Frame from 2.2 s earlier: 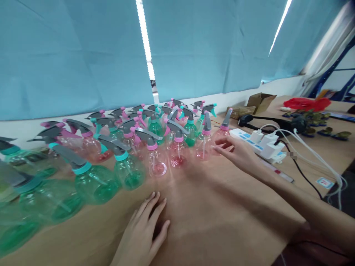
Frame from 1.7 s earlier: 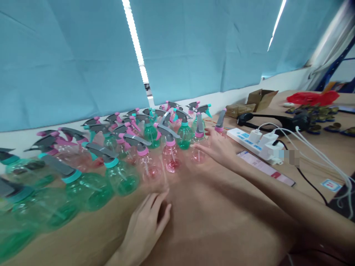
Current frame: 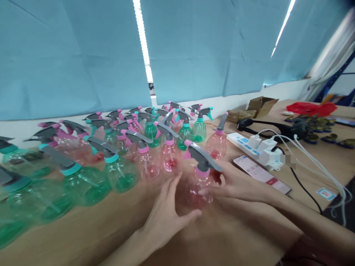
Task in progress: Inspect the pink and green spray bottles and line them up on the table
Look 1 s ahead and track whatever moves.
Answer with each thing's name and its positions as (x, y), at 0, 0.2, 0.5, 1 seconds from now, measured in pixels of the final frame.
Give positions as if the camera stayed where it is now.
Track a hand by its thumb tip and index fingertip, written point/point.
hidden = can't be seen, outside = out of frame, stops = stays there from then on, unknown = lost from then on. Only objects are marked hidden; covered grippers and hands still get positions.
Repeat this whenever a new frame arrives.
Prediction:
pink spray bottle with grey and pink trigger head: (201, 183) (196, 204) (187, 206) (178, 199)
left hand: (193, 208)/(183, 176) (199, 230)/(187, 187) (198, 228)/(182, 192) (176, 227)/(169, 195)
right hand: (204, 193)/(200, 176) (197, 219)/(191, 188) (168, 193)/(174, 180) (165, 178)/(175, 183)

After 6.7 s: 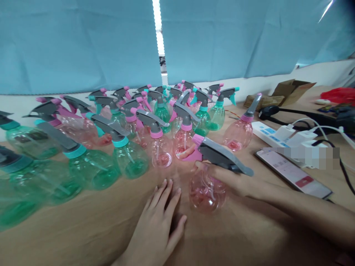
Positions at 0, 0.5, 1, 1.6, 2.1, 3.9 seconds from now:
right hand: (199, 169)/(204, 172) (200, 168)/(204, 170) (200, 167)/(204, 171) (197, 163)/(214, 167) (196, 166)/(197, 169) (200, 166)/(202, 169)

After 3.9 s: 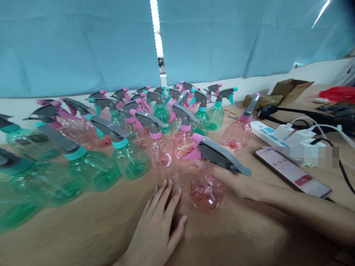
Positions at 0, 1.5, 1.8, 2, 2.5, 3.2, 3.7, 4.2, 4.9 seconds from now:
right hand: (199, 166)/(202, 169) (203, 168)/(209, 171) (203, 169)/(204, 175) (199, 168)/(196, 171) (193, 169)/(191, 165) (193, 167)/(201, 176) unknown

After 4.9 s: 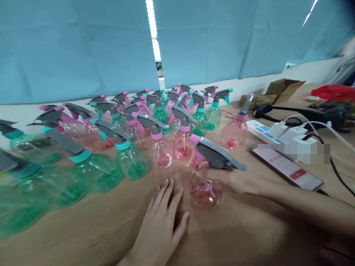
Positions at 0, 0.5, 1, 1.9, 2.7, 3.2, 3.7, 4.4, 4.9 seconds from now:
pink spray bottle with grey and pink trigger head: (207, 181) (206, 183) (210, 188) hidden (205, 130) stops
pink spray bottle with grey and pink trigger head: (236, 129) (236, 129) (236, 129) (236, 129) (236, 129) (236, 129) (235, 126) (230, 169) (209, 203)
left hand: (185, 212)/(183, 191) (184, 211)/(182, 190) (183, 210)/(182, 189) (182, 209)/(182, 187) (179, 209)/(182, 185) (179, 209)/(181, 186) (177, 202)/(179, 185) (191, 206)/(192, 186) (220, 240)/(200, 186)
right hand: (201, 172)/(205, 176) (199, 169)/(202, 170) (193, 192)/(191, 160) unknown

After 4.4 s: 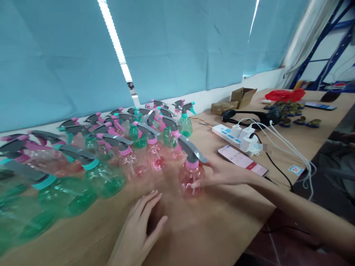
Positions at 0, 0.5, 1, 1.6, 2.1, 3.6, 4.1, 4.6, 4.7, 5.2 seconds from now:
pink spray bottle with grey and pink trigger head: (191, 174) (174, 208) (173, 204) (163, 192) stops
left hand: (161, 215)/(161, 196) (181, 241)/(167, 194) (171, 242)/(159, 199) (155, 232)/(152, 205) stops
right hand: (197, 186)/(185, 165) (159, 227)/(147, 185) (139, 202)/(151, 196) (140, 177)/(152, 176) (135, 181)/(145, 181) (137, 184)/(148, 183) (135, 184)/(152, 182) (138, 184)/(151, 179) stops

